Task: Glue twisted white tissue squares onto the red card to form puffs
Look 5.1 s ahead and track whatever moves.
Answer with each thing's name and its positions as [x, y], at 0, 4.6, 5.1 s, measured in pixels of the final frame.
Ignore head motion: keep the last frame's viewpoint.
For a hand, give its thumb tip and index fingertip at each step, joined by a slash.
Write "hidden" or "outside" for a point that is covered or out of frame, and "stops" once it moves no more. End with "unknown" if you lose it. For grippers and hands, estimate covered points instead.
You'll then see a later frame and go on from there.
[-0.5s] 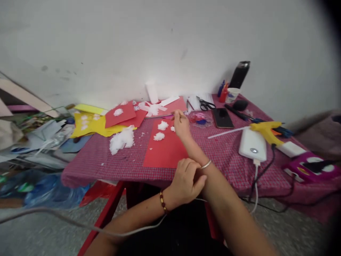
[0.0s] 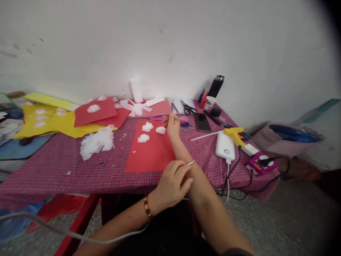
yellow hot glue gun: [234, 134] [176, 140] [173, 142]
right hand: [171, 113]/[166, 116] [169, 143]/[170, 143] [164, 141]/[169, 148]

